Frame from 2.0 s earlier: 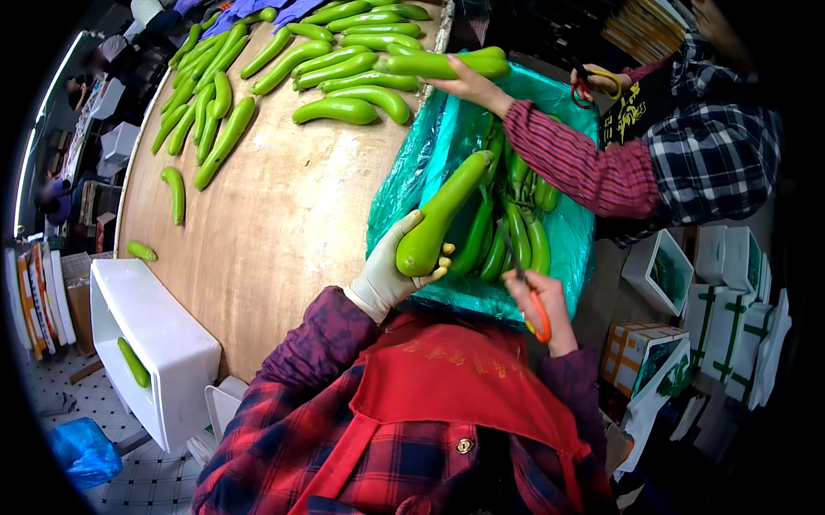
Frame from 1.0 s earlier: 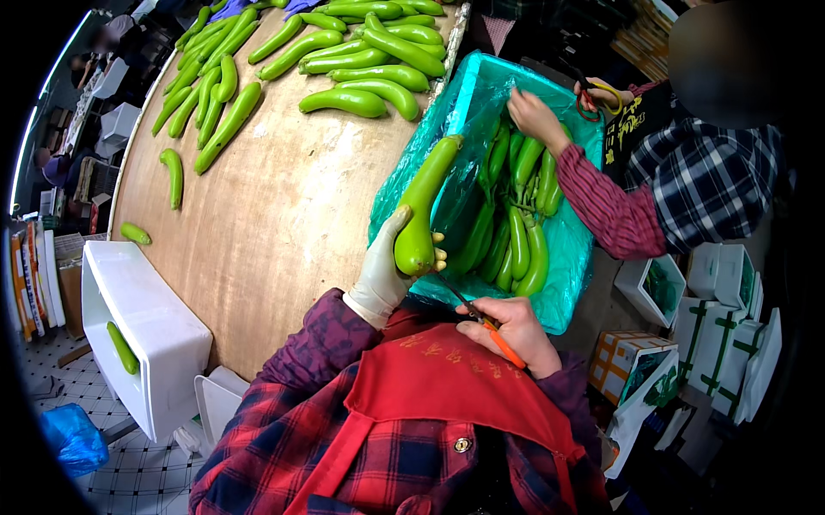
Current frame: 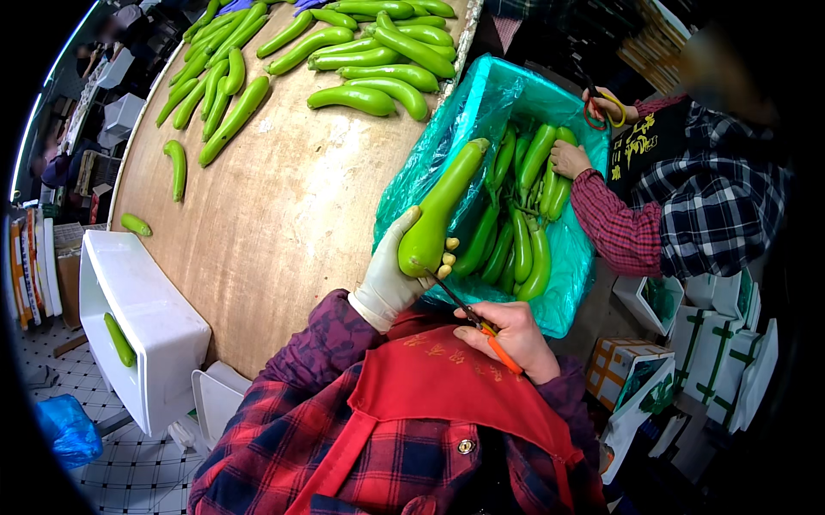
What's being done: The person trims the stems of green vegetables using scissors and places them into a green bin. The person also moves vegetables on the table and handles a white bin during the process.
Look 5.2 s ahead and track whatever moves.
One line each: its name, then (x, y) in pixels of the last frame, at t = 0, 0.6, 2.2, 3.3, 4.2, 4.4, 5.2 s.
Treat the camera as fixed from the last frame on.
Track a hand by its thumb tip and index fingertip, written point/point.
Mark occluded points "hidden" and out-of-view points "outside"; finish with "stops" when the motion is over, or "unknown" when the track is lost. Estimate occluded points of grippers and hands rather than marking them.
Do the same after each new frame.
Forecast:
orange and yellow handled scissors: (485, 328) (495, 301) (474, 273) (475, 286) (477, 281) (478, 280) (486, 267)
long green eggplant with bulbous end: (438, 209) (398, 182) (394, 187) (402, 197) (405, 199) (402, 196) (371, 219)
left hand: (408, 208)/(443, 217) (371, 191)/(411, 193) (400, 221)/(412, 197) (405, 234)/(419, 209) (392, 222)/(427, 211) (388, 220)/(423, 208) (401, 249)/(408, 204)
right hand: (457, 336)/(464, 314) (477, 305)/(475, 294) (445, 275)/(456, 259) (447, 284)/(452, 278) (459, 286)/(455, 275) (460, 286)/(455, 270) (462, 261)/(461, 242)

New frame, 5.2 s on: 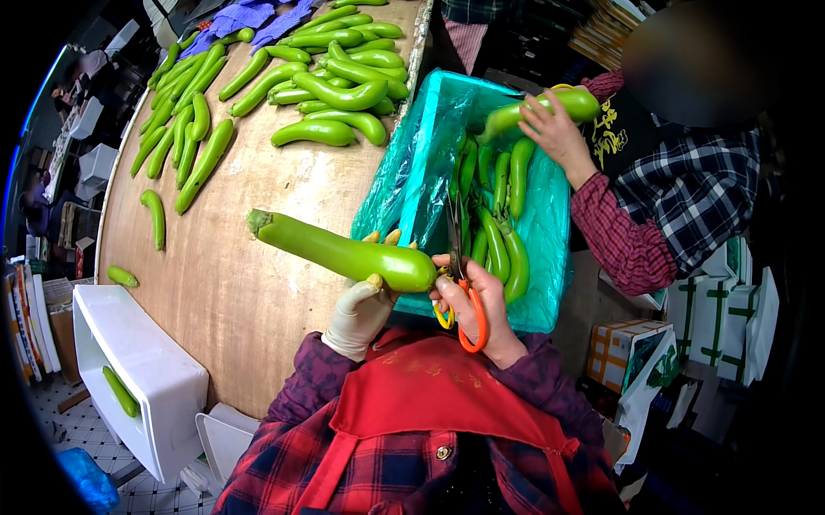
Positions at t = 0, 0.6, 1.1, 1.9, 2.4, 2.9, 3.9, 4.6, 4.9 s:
orange and yellow handled scissors: (462, 283) (460, 279) (459, 281) (447, 291) (456, 294) (496, 317) (523, 357) (515, 351) (516, 350)
long green eggplant with bulbous end: (343, 254) (344, 249) (308, 236) (294, 229) (289, 218) (203, 95) hidden hidden hidden
left hand: (376, 279)/(377, 232) (377, 273)/(378, 231) (341, 253)/(359, 230) (303, 242)/(347, 228) (303, 229)/(342, 217) (235, 102)/(254, 97) (491, 238)/(486, 238) (510, 254)/(510, 263) (508, 252)/(507, 264)
right hand: (437, 282)/(434, 263) (440, 278)/(435, 259) (441, 285)/(433, 271) (432, 295)/(425, 288) (443, 299)/(437, 292) (483, 322)/(479, 313) (518, 351)/(513, 346) (506, 350)/(503, 345) (508, 346)/(504, 341)

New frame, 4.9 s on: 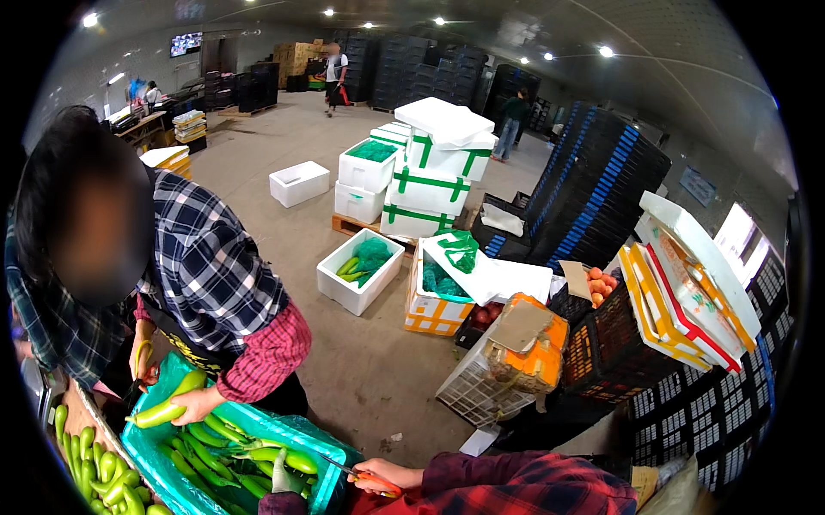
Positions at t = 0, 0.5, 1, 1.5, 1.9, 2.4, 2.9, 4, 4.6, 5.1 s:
orange and yellow handled scissors: (362, 475) (362, 476) (356, 474) (307, 475) (303, 482) (294, 474) (296, 484) outside stops
long green eggplant: hidden hidden (267, 486) outside outside outside outside outside outside outside
shorter green eggplant: hidden hidden (243, 495) outside outside outside outside outside outside outside
left hand: (279, 450)/(295, 447) (276, 436)/(296, 436) (243, 491)/(260, 481) outside outside outside outside outside outside outside
right hand: (355, 484)/(352, 484) (357, 485)/(352, 484) (356, 482)/(349, 480) (309, 493)/(297, 475) (308, 497)/(298, 481) (297, 491)/(290, 471) (296, 496)/(294, 479) outside outside outside

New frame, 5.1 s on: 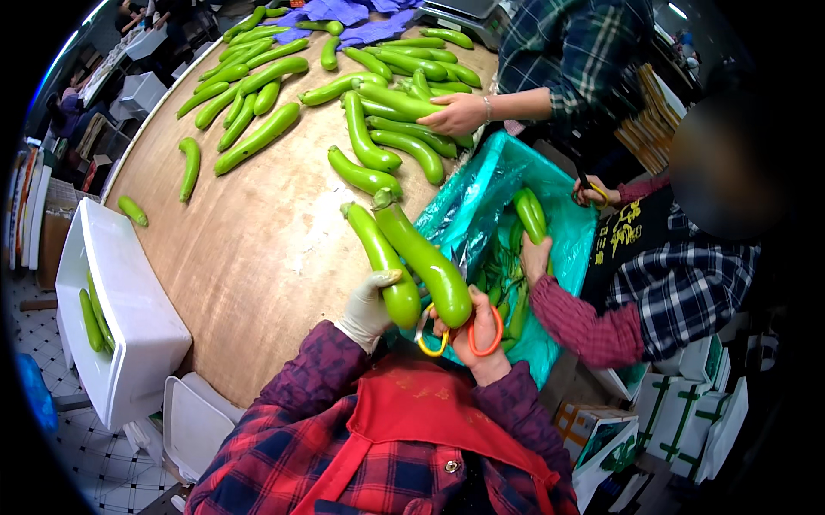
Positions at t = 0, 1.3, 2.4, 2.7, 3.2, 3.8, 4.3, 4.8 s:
orange and yellow handled scissors: (459, 327) (468, 342) (467, 350) (475, 360) (510, 382) (520, 385) (516, 366) (504, 365)
long green eggplant: (423, 257) (433, 114) hidden hidden hidden hidden hidden hidden
shorter green eggplant: (384, 264) (342, 161) (403, 140) stops
long straight green eggplant: hidden (471, 331) (471, 331) (471, 331) (482, 328) (485, 294) (464, 299) (454, 332)
left hand: (394, 276)/(418, 248) (344, 158)/(361, 152) (396, 149)/(389, 140) (392, 155)/(401, 155) (474, 330)/(475, 318) (487, 299)/(487, 294) (470, 285)/(475, 306) (466, 332)/(461, 342)
right hand: (474, 286)/(444, 296) (466, 336)/(454, 337) (461, 345)/(453, 343) (468, 357)/(460, 353) (503, 382)/(497, 376) (513, 382)/(507, 375) (507, 357)/(504, 350) (496, 363)/(494, 360)

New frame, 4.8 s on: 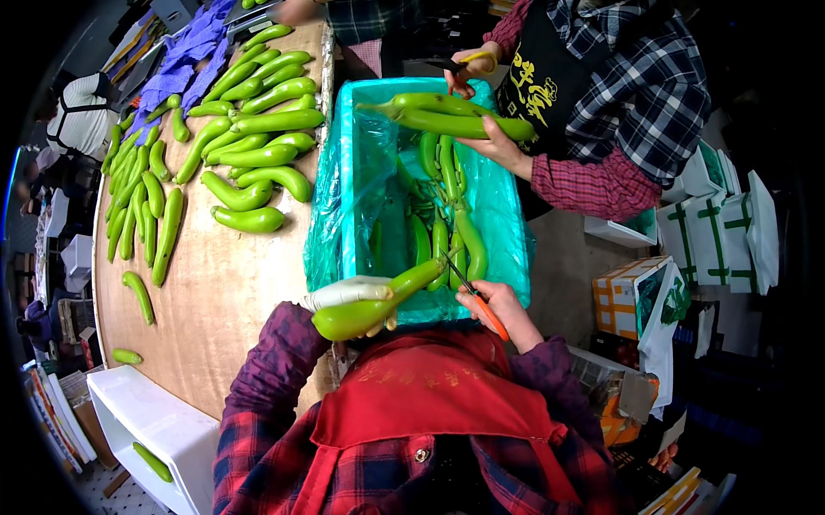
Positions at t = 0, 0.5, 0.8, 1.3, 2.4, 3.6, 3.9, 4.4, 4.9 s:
orange and yellow handled scissors: (473, 294) (479, 297) (478, 301) (479, 305) (482, 301) (420, 293) (430, 297) (407, 304) (421, 305)
long straight green eggplant: (380, 300) (393, 240) (396, 241) (396, 245) (272, 240) (279, 260) (242, 300) (246, 321) (215, 224)
long curved green eggplant: hidden hidden hidden hidden (332, 255) (356, 275) (353, 261) (348, 260) (254, 162)
left hand: (391, 293)/(405, 300) (405, 249)/(389, 240) (403, 253)/(387, 242) (406, 260)/(391, 248) (274, 246)/(304, 233) (306, 269)/(333, 251) (285, 300)/(309, 268) (297, 300)/(323, 268) (224, 197)/(249, 192)
right hand: (460, 297)/(462, 294) (464, 296)/(465, 301) (466, 300)/(465, 304) (466, 303)/(463, 304) (465, 304)/(462, 296) (400, 314)/(400, 272) (407, 311)/(401, 281) (396, 304)/(387, 295) (408, 302)/(401, 297)

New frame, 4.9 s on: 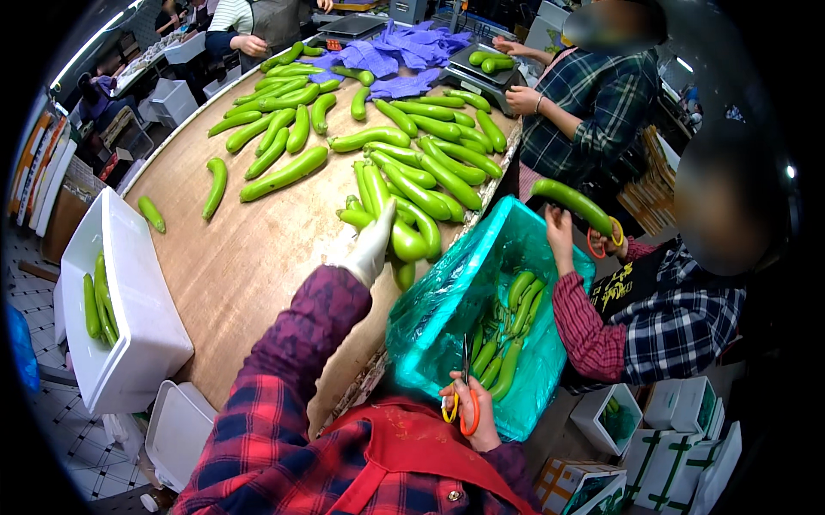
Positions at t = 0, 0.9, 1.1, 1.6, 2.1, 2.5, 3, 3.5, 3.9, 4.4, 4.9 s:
long straight green eggplant: (389, 219) (363, 234) (361, 236) (365, 206) (365, 206) (365, 206) (365, 206) (365, 206) (365, 206) (385, 210) (429, 152)
long curved green eggplant: (418, 196) (418, 196) (418, 196) (418, 196) (424, 200) (427, 202) (427, 188) (316, 105) stops
short plump green eggplant: (361, 221) (361, 221) (361, 221) (335, 173) hidden hidden hidden hidden hidden hidden hidden
left hand: (391, 201)/(401, 213) (370, 228)/(371, 217) (359, 227)/(374, 231) (304, 153)/(321, 152) (408, 229)/(411, 235) (438, 192)/(423, 203) (438, 179)/(434, 193) (309, 112)/(318, 118) (352, 229)/(353, 240) (376, 216)/(370, 228) (390, 163)/(386, 170)

